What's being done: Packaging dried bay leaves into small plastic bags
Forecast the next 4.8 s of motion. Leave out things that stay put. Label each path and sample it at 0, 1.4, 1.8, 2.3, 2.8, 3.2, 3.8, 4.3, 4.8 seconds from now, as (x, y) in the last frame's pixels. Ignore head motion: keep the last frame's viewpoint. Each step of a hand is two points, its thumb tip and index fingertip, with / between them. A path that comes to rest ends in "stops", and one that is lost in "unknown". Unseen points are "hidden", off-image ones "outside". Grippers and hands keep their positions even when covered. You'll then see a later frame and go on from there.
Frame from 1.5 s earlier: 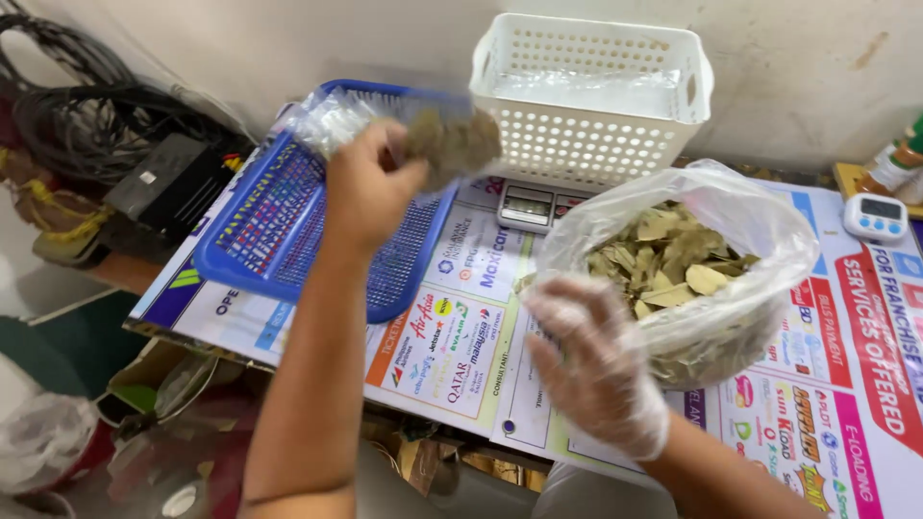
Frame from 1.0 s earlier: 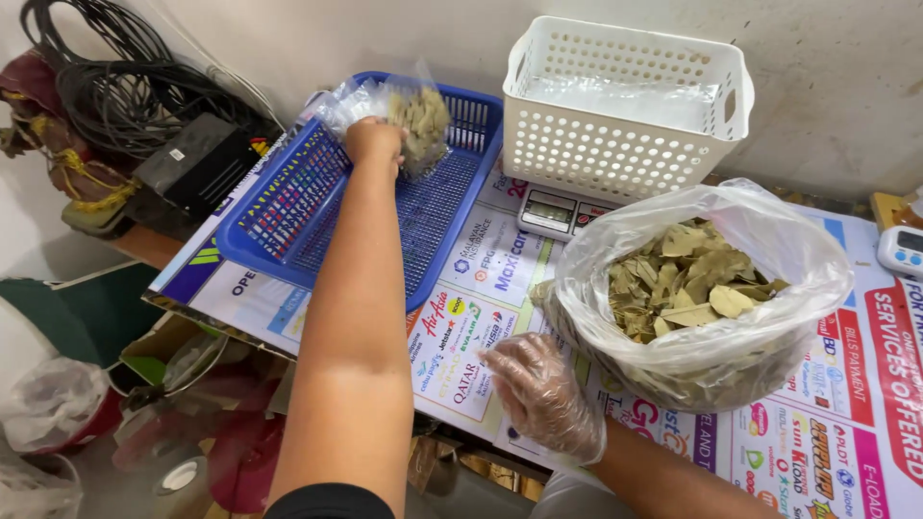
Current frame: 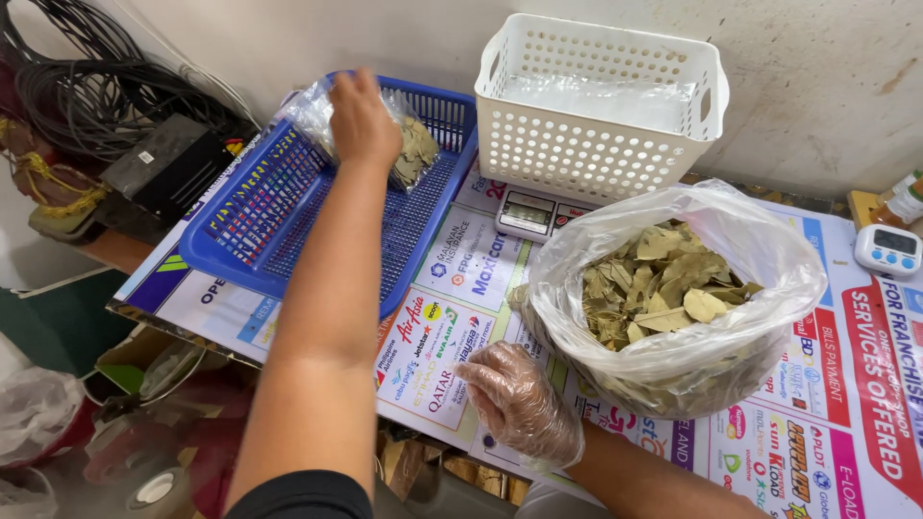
small clear bag of bay leaves: (411, 147) (396, 152) (398, 155) (396, 157) (395, 147) (394, 138) stops
small clear plastic bag: hidden hidden hidden hidden hidden hidden (592, 84) (629, 148) (597, 178)
left hand: (379, 126)/(370, 82) (389, 161)/(415, 146) (379, 188)/(409, 156) (379, 190)/(426, 142) (458, 17)/(474, 18) (569, 147)/(552, 152) (568, 22)/(585, 26) (598, 146)/(586, 147) (549, 173)/(553, 169)
right hand: (468, 378)/(452, 362) (470, 379)/(460, 367) (469, 382)/(462, 371) (469, 372)/(482, 389) (474, 370)/(466, 367) (479, 375)/(469, 376) (474, 377)/(466, 379) (490, 393)/(483, 401) (561, 364)/(533, 340)

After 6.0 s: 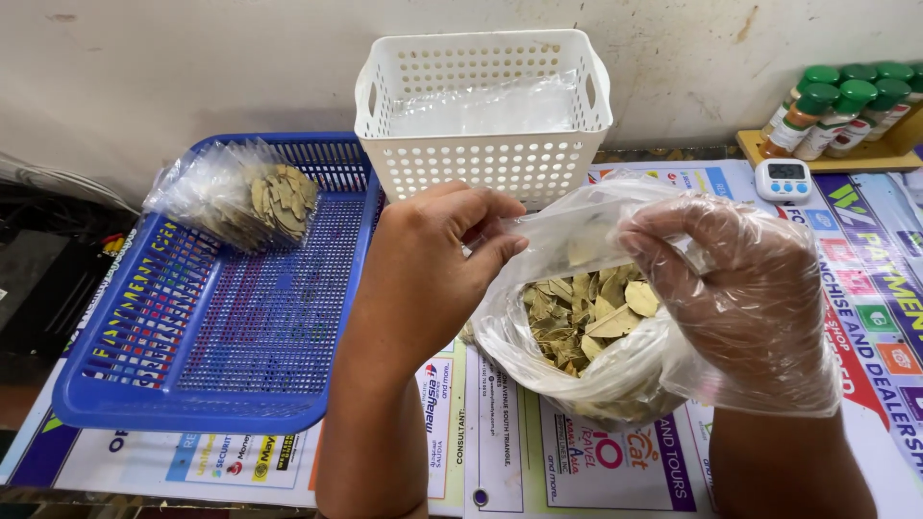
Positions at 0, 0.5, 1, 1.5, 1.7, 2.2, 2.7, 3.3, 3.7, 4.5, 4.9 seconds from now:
small clear plastic bag: (570, 238) (613, 215) (613, 229) (553, 239) (552, 240) (550, 235) (570, 247) (569, 237) (572, 237) (583, 236) (582, 236)
bunch of dried bay leaves: hidden hidden hidden hidden (616, 265) (669, 197) (639, 216) (622, 218) (577, 245) hidden hidden
left hand: (523, 243)/(524, 222) (617, 308)/(595, 146) (582, 285)/(603, 148) (531, 305)/(545, 162) (531, 304)/(547, 162) (530, 301)/(551, 161) (549, 315)/(572, 174) (559, 298)/(565, 162) (564, 290)/(578, 159) (573, 287)/(589, 152) (570, 289)/(585, 152)
right hand: (630, 232)/(636, 226) (652, 196)/(659, 201) (640, 223)/(648, 213) (636, 278)/(606, 223) (628, 282)/(604, 261) (681, 204)/(680, 194) (641, 228)/(635, 213) (633, 232)/(611, 212) (608, 226)/(607, 199) (625, 224)/(636, 153) (624, 223)/(637, 152)

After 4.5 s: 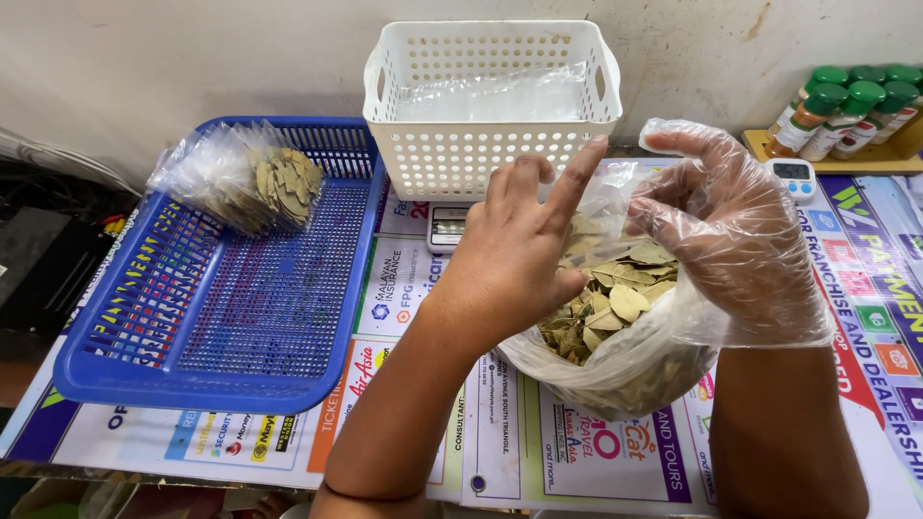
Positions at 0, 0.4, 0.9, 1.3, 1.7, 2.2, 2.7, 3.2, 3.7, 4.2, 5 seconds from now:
small clear plastic bag: (591, 223) (590, 223) (591, 222) (592, 221) (588, 222) (592, 220) (512, 193) (498, 201) (511, 207) (549, 224) (554, 234)
bunch of dried bay leaves: hidden hidden hidden hidden hidden hidden hidden hidden (622, 236) (716, 162) (586, 222)
left hand: (579, 275)/(600, 138) (576, 277)/(597, 138) (577, 278)/(597, 140) (575, 278)/(597, 141) (572, 277)/(593, 139) (573, 280)/(595, 140) (510, 251)/(498, 99) (506, 264)/(488, 111) (515, 272)/(509, 132) (547, 293)/(559, 143) (515, 244)/(543, 200)
right hand: (633, 212)/(647, 141) (633, 211)/(649, 140) (635, 213)/(652, 140) (634, 216)/(651, 140) (630, 216)/(647, 141) (630, 212)/(643, 140) (684, 159)/(703, 119) (598, 278)/(560, 236) (612, 253)/(609, 264) (675, 153)/(713, 137) (619, 206)/(603, 204)

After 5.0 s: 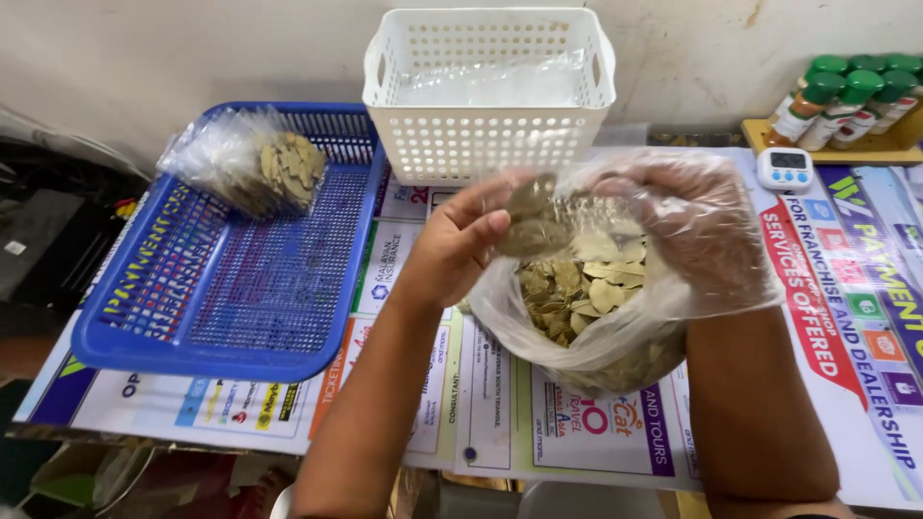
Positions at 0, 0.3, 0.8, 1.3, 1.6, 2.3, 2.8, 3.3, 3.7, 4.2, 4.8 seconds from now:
small clear plastic bag: (545, 213) (521, 232) (530, 246) (501, 229) (506, 229) (522, 240) (522, 239) (521, 237) (531, 242) stops
bunch of dried bay leaves: (577, 202) (551, 203) hidden hidden hidden hidden hidden hidden hidden hidden hidden
bunch of large dried bay leaves: hidden hidden hidden hidden (607, 253) (656, 131) (599, 171) (602, 196) (574, 209) (552, 224) hidden
left hand: (507, 222)/(536, 180) (489, 231)/(513, 191) (508, 239)/(536, 231) (481, 220)/(513, 200) (484, 228)/(518, 183) (503, 258)/(536, 194) (510, 267)/(534, 196) (507, 266)/(533, 197) (512, 274)/(538, 218) (514, 272)/(541, 241) (510, 259)/(539, 228)
right hand: (608, 186)/(594, 185) (573, 181)/(563, 180) (555, 233)/(554, 223) (623, 221)/(620, 219) (589, 268)/(581, 246) (651, 155)/(670, 141) (586, 200)/(574, 182) (624, 177)/(639, 177) (595, 190)/(602, 176) (563, 205)/(567, 210) (556, 212)/(552, 205)

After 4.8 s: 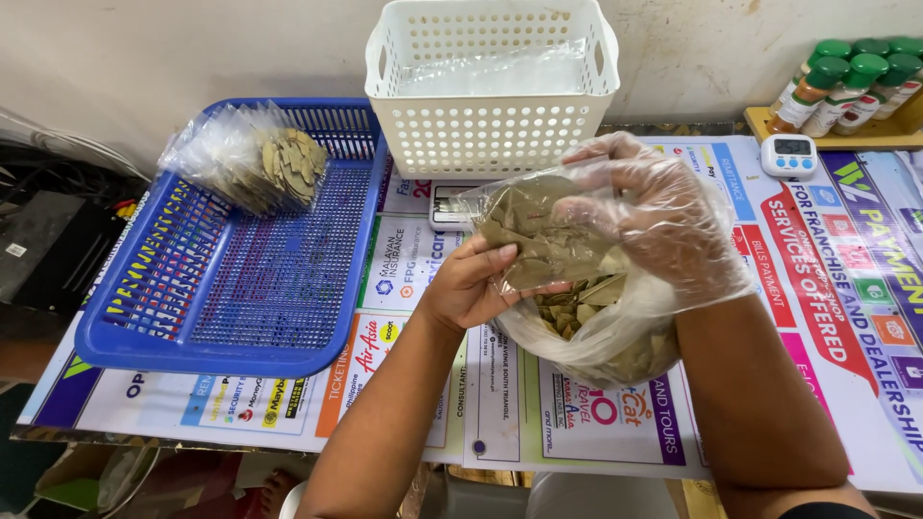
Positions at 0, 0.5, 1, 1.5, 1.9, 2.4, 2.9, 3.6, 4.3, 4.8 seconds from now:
small clear plastic bag: (542, 231) (527, 207) (457, 208) (293, 156) (292, 162) stops
left hand: (514, 254)/(543, 223) (505, 230)/(514, 199) (430, 223)/(442, 182) (281, 161)/(272, 165) (274, 169)/(275, 176) (285, 169)/(270, 186) (458, 210)/(490, 187) (611, 184)/(651, 96) (428, 103)/(429, 104) (399, 26)/(429, 24)
right hand: (562, 204)/(556, 198) (578, 224)/(567, 183) (567, 219)/(551, 182) (658, 177)/(647, 149) (653, 179)/(643, 158) (657, 180)/(651, 159) (666, 191)/(655, 164) (690, 182)/(680, 159) (692, 180)/(682, 155) (605, 211)/(594, 181)

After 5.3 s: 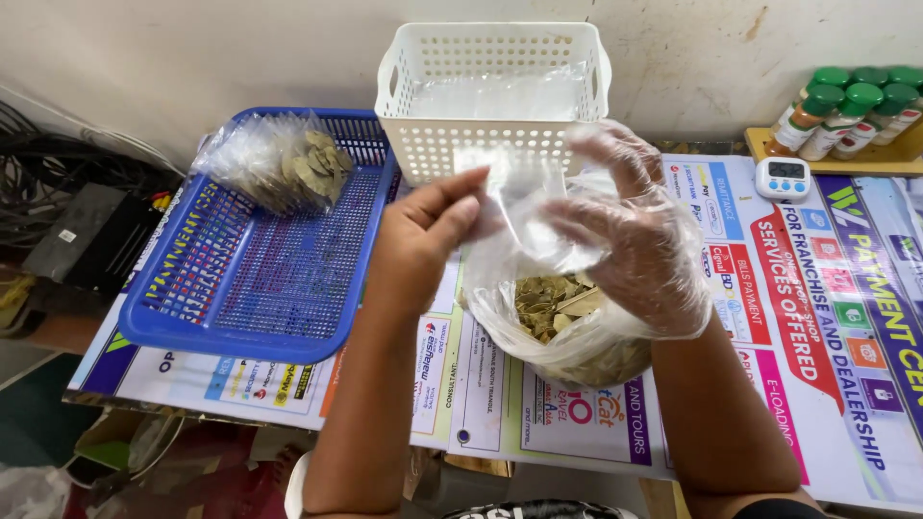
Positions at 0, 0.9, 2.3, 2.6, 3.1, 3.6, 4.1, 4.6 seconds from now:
small clear plastic bag: (512, 209) (541, 228) (522, 222) (528, 226) (525, 231) stops
left hand: (473, 208)/(485, 173) (518, 249)/(521, 255) (492, 251)/(494, 249) (503, 257)/(494, 261) (507, 261)/(494, 269) (509, 261)/(486, 274) (509, 272)/(500, 284) (498, 253)/(502, 260)
right hand: (538, 221)/(543, 204) (572, 222)/(564, 189) (564, 207)/(560, 204) (566, 213)/(564, 201) (570, 213)/(566, 207) (578, 221)/(583, 212) (576, 221)/(566, 206) (566, 218)/(548, 205)

